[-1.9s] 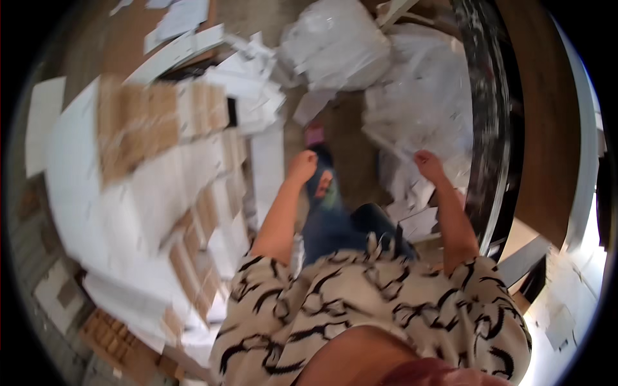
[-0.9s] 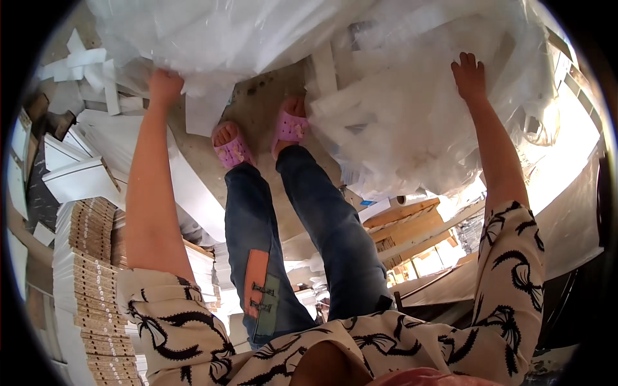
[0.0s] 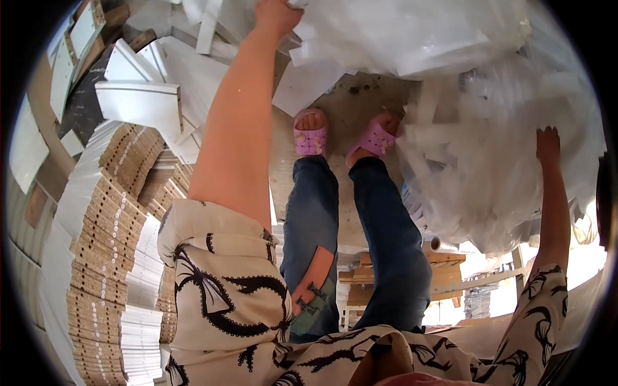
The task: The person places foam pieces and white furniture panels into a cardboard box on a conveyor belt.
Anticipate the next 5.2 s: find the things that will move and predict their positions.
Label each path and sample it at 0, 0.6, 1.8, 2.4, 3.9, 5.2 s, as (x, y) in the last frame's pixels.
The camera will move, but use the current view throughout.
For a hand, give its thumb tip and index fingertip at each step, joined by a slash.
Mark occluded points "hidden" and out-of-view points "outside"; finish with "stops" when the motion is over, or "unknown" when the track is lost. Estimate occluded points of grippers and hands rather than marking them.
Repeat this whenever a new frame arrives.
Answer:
short white foam strip: (271, 85) (251, 240) outside outside (398, 375) (401, 376)
short white foam strip: hidden (241, 226) outside outside outside outside
long white foam strip: hidden outside outside (399, 364) stops
left hand: (291, 12)/outside (269, 247)/(258, 203) outside outside outside outside
right hand: (542, 144)/(541, 131) (461, 370)/(494, 379) outside/(369, 385) (390, 360)/(397, 361) (397, 365)/(402, 362) (400, 364)/(411, 361)

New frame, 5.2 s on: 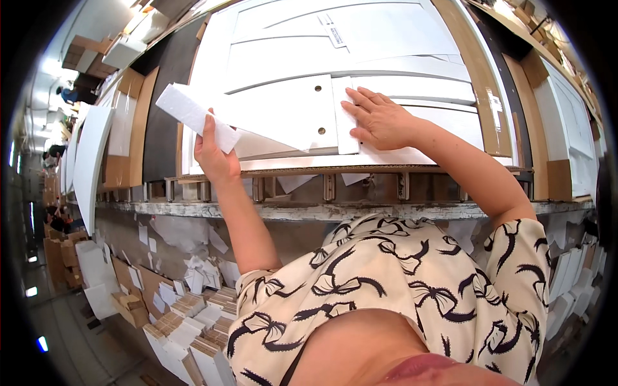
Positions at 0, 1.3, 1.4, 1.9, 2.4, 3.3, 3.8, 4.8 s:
short white foam strip: (198, 118) (373, 66) (450, 83) (520, 199) (542, 155) hidden hidden hidden
long white foam strip: (253, 121) (481, 113) (541, 137) (566, 216) (566, 193) (509, 255) hidden hidden
left hand: (208, 119)/(208, 112) (396, 88)/(367, 55) (457, 103)/(446, 82) (531, 177)/(527, 182) (486, 195)/(482, 194) (285, 301)/(287, 297) (255, 299)/(257, 295) (312, 335)/(318, 331)
right hand: (354, 129)/(348, 101) (421, 138)/(427, 93) (469, 151)/(477, 121) (539, 200)/(535, 188) (529, 178)/(536, 170) (321, 277)/(312, 274) (238, 271)/(231, 269) (234, 306)/(234, 305)

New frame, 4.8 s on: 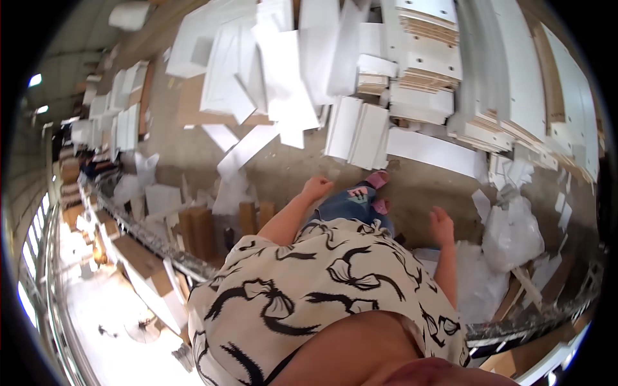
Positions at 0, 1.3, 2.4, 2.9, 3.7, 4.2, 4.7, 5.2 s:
thin white rectangular panel: (239, 98) (229, 98) (251, 90) (384, 265) (395, 361) (387, 343) outside outside
thin white rectangular panel: (238, 98) (215, 96) (226, 78) (381, 264) outside (395, 366) (423, 347) outside
thin white rectangular panel: hidden (240, 111) hidden (397, 223) (404, 351) (434, 338) (430, 318) (408, 355)
left hand: (330, 184)/(326, 185) (242, 127)/(244, 131) (247, 122)/(251, 117) (350, 209)/(368, 207) (393, 317)/(402, 320) (403, 316)/(409, 317) (427, 301)/(433, 305) (411, 341)/(413, 341)
right hand: (430, 214)/(434, 208) (259, 118)/(261, 125) (269, 133)/(272, 132) (354, 269)/(361, 257) (358, 351)/(359, 348) (360, 353)/(360, 350) outside outside

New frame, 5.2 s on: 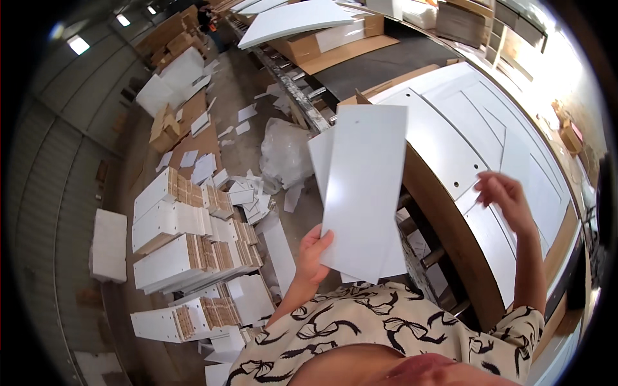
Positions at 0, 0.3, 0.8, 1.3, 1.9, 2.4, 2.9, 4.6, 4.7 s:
thin white rectangular panel: (365, 191) (422, 136) (427, 111) (398, 98) (389, 97) (461, 148) (516, 290) hidden hidden
thin white rectangular panel: (352, 205) (381, 124) (260, 32) (262, 8) (249, 8) (303, 25) (397, 61) hidden hidden
left hand: (327, 230)/(334, 221) (366, 154)/(374, 145) (262, 46)/(265, 44) (260, 14)/(261, 15) (245, 15)/(247, 16) (290, 38)/(297, 38) (360, 71)/(374, 72) unknown
right hand: (492, 186)/(482, 176) (427, 185)/(417, 171) (381, 65)/(380, 75) (348, 42)/(349, 49) (347, 44)/(347, 50) (411, 99)/(411, 102) (496, 280)/(497, 275) unknown

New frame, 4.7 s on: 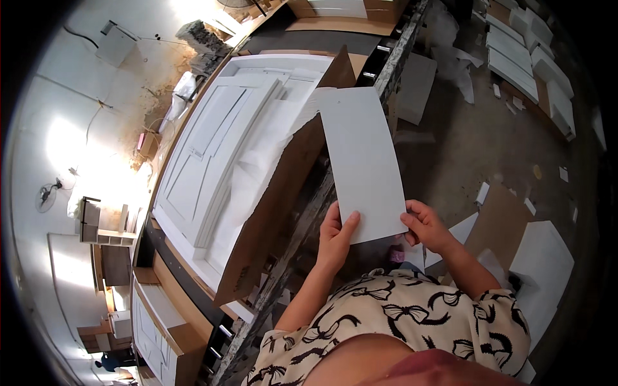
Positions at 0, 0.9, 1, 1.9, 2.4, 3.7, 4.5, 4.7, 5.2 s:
thin white rectangular panel: (363, 164) outside outside stops
long narrow cardboard box: hidden hidden hidden (362, 168) (362, 168) (405, 159) (494, 108) (501, 84) outside
long narrow cardboard box: hidden hidden hidden (358, 184) (358, 184) (359, 175) (460, 157) (468, 81) outside
left hand: (355, 212)/(354, 200) (390, 232)/(390, 234) (397, 230)/(397, 232) (391, 255)/(390, 256) (388, 195)/(384, 197) (356, 162)/(339, 169) (476, 218)/(457, 211) (488, 140)/(462, 133) (429, 17)/(412, 13)
right hand: (400, 217)/(394, 218) outside outside (409, 180)/(409, 177) (357, 148)/(355, 127) (454, 142)/(441, 139) (506, 125)/(498, 125) (506, 101)/(504, 104) (490, 16)/(482, 12)

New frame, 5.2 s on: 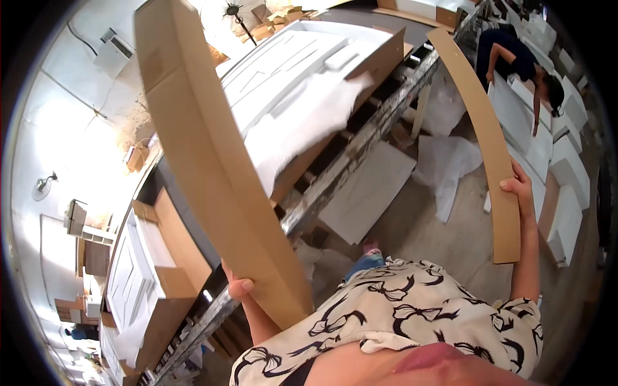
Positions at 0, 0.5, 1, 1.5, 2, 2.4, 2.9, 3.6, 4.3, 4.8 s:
long narrow cardboard box: (486, 140) (372, 17) (338, 26) (344, 41) (337, 35) (337, 35) (337, 35) (328, 53) (343, 27) hidden
long narrow cardboard box: (217, 169) (246, 107) (279, 113) (265, 122) (261, 114) (264, 99) (269, 94) (279, 111) (330, 44) (260, 170)
small white foam block: (341, 57) (341, 57) (341, 57) (341, 57) (330, 66) (336, 65) (301, 46) (300, 66) hidden hidden
left hand: (243, 281)/(239, 241) (260, 170)/(253, 157) (307, 149)/(299, 148) (308, 143)/(299, 143) (308, 137)/(295, 140) (307, 120)/(294, 122) (314, 121)/(294, 127) (316, 121)/(304, 127) (344, 79)/(306, 83) (321, 209)/(278, 214)
right hand: (506, 184)/(497, 154) (396, 24)/(385, 23) (346, 34)/(340, 29) (345, 51)/(341, 44) (338, 73)/(324, 69) (342, 76)/(342, 69) (308, 52)/(308, 50) (299, 54)/(295, 52) (330, 54)/(315, 70) (259, 130)/(247, 139)

